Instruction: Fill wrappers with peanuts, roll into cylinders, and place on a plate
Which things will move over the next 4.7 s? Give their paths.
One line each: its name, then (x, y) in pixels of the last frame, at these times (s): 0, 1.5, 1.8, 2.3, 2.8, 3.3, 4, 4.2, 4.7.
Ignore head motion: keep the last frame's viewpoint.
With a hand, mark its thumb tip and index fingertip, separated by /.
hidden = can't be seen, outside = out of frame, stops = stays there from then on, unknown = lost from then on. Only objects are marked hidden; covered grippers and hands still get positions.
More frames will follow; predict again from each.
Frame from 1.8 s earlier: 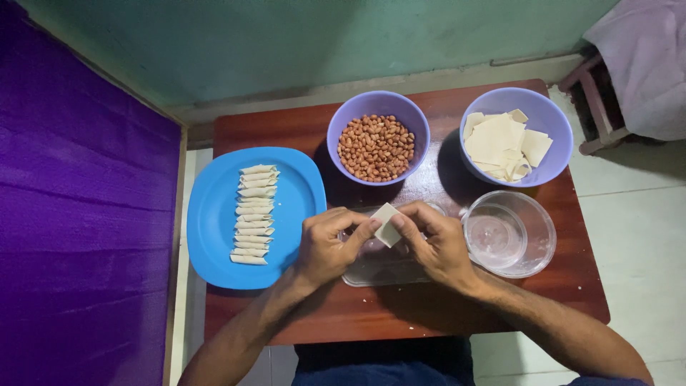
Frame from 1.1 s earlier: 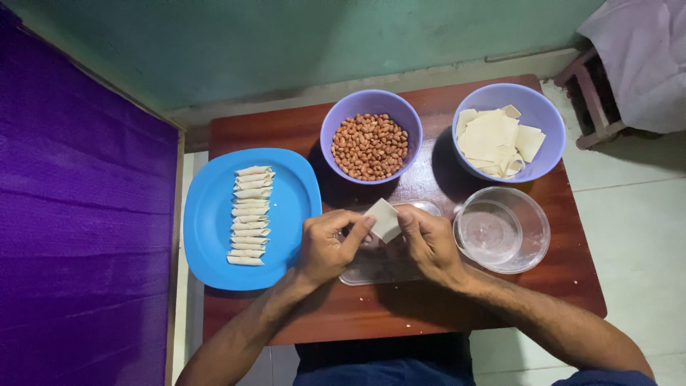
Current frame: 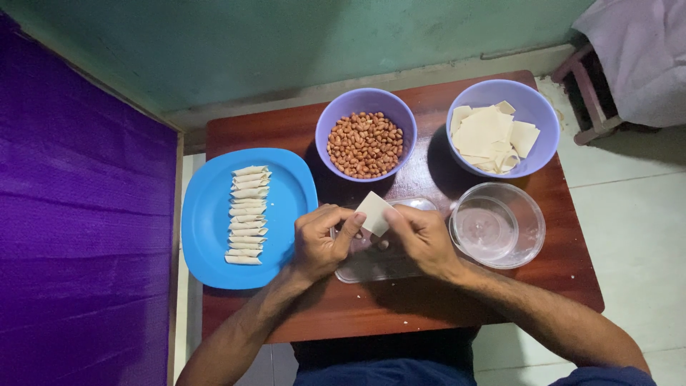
square dough wrapper: (374, 213) (377, 218) (376, 213) (372, 215) (374, 211) (371, 223) (364, 223) (367, 221) (366, 214)
left hand: (365, 212)/(363, 228) (359, 208)/(363, 222) (370, 219)/(366, 212) (372, 218)/(371, 208) (368, 214)/(359, 194) (371, 214)/(368, 199) stops
right hand: (381, 208)/(387, 242) (371, 221)/(374, 238) (373, 210)/(375, 242) (373, 216)/(371, 229) (372, 221)/(375, 228) (378, 212)/(373, 216) (372, 218)/(368, 210) (378, 213)/(374, 210) (380, 212)/(374, 211)

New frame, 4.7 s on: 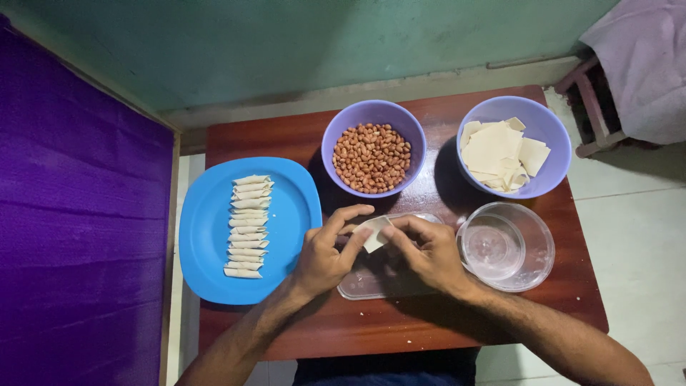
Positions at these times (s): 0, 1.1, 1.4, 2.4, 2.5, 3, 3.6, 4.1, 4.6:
square dough wrapper: (373, 234) (379, 232) (373, 235) (381, 243) (383, 246) (380, 246) (375, 249) stops
left hand: (370, 230)/(372, 214) (369, 231)/(373, 213) (357, 228)/(368, 218) (362, 282)/(361, 268) (363, 289)/(377, 255) (387, 303)/(377, 262) (388, 305)/(366, 265) (377, 292)/(358, 270) (349, 181)/(350, 151)
right hand: (387, 231)/(381, 230) (380, 236)/(379, 237) (378, 241)/(379, 242) (385, 264)/(387, 250) (400, 257)/(399, 251) (380, 174)/(353, 144) (404, 148)/(399, 146) (389, 138)/(386, 140) (379, 178)/(354, 147)

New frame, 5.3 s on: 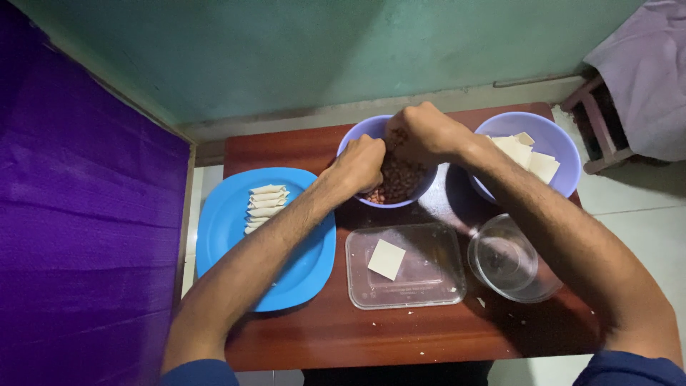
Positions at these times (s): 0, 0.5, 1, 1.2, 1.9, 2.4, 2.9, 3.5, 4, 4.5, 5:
small handful of peanuts: (399, 136) (402, 132) (398, 135) (395, 139) (396, 138) (395, 132) (405, 123) hidden hidden (414, 142) (430, 175)
left hand: (371, 171)/(373, 158) (369, 152)/(374, 143) (369, 156)/(376, 147) (369, 155)/(374, 149) (373, 148)/(374, 139) (371, 156)/(368, 148) (372, 168)/(370, 157) (384, 185)/(390, 160) (390, 155)/(399, 139) (394, 169)/(396, 155) (388, 185)/(391, 180)
right hand: (396, 151)/(396, 138) (396, 143)/(394, 141) (391, 145)/(393, 140) (391, 147)/(393, 141) (396, 143)/(396, 145) (390, 140)/(393, 140) (395, 131)/(388, 132) (414, 142)/(409, 142) (418, 138)/(415, 133) (417, 146)/(409, 135) (437, 176)/(429, 175)

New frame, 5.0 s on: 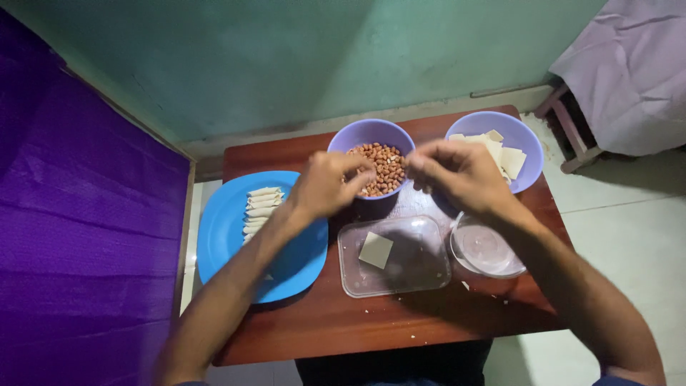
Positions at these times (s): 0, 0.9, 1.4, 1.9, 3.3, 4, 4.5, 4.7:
square dough wrapper: (375, 250) (377, 263) (381, 273) (377, 257) (392, 230) (387, 227) (388, 236) (382, 236)
left hand: (372, 176)/(374, 171) (386, 293)/(381, 277) (388, 289)/(384, 291) (369, 241)/(370, 248) (383, 227)/(380, 218) (374, 223)/(376, 216) (375, 239)/(379, 230) (375, 244)/(379, 239)
right hand: (412, 161)/(406, 162) (400, 282)/(398, 270) (403, 279)/(399, 273) (416, 274)/(415, 265) (391, 253)/(387, 251) (389, 240)/(386, 238) (392, 242)/(390, 242) (396, 244)/(391, 243)

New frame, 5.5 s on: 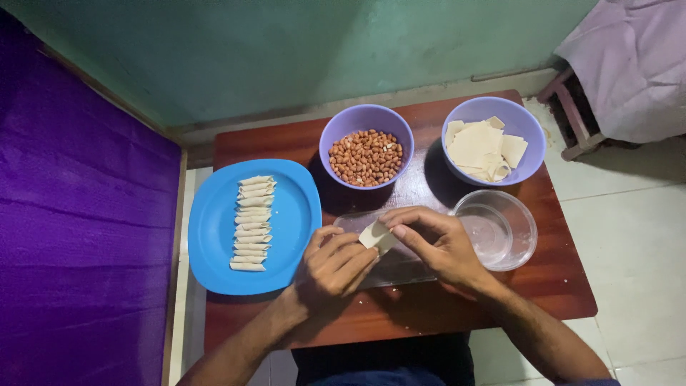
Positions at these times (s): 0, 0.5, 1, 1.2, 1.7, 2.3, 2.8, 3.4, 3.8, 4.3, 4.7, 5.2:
left hand: (377, 256)/(381, 253) (379, 266)/(373, 266) (379, 267)/(376, 264) (379, 266)/(375, 265) (379, 266)/(374, 266) (379, 264)/(375, 264) (379, 263)/(377, 261) stops
right hand: (395, 228)/(388, 228) (389, 239)/(381, 233) (397, 256)/(388, 254) (394, 260)/(387, 259) (393, 269)/(384, 263) (390, 270)/(384, 265) (384, 268)/(376, 261) (387, 268)/(383, 261) (386, 269)/(383, 260) (385, 268)/(380, 256) (389, 269)/(387, 257) (389, 266)/(386, 259)

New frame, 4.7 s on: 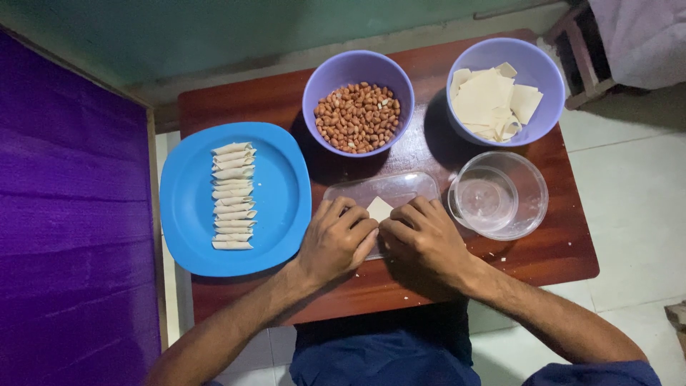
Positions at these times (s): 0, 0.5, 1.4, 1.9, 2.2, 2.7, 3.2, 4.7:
left hand: (376, 229)/(374, 227) (376, 230)/(373, 228) (378, 224)/(373, 224) (378, 224)/(372, 223) (379, 225)/(373, 224) (378, 222)/(373, 222) (378, 223)/(369, 222) (378, 214)/(369, 214)
right hand: (387, 238)/(384, 227) (387, 236)/(384, 229) (387, 231)/(383, 222) (385, 233)/(382, 223) (388, 232)/(383, 224) (386, 228)/(382, 219) (392, 228)/(386, 218) (391, 221)/(386, 212)

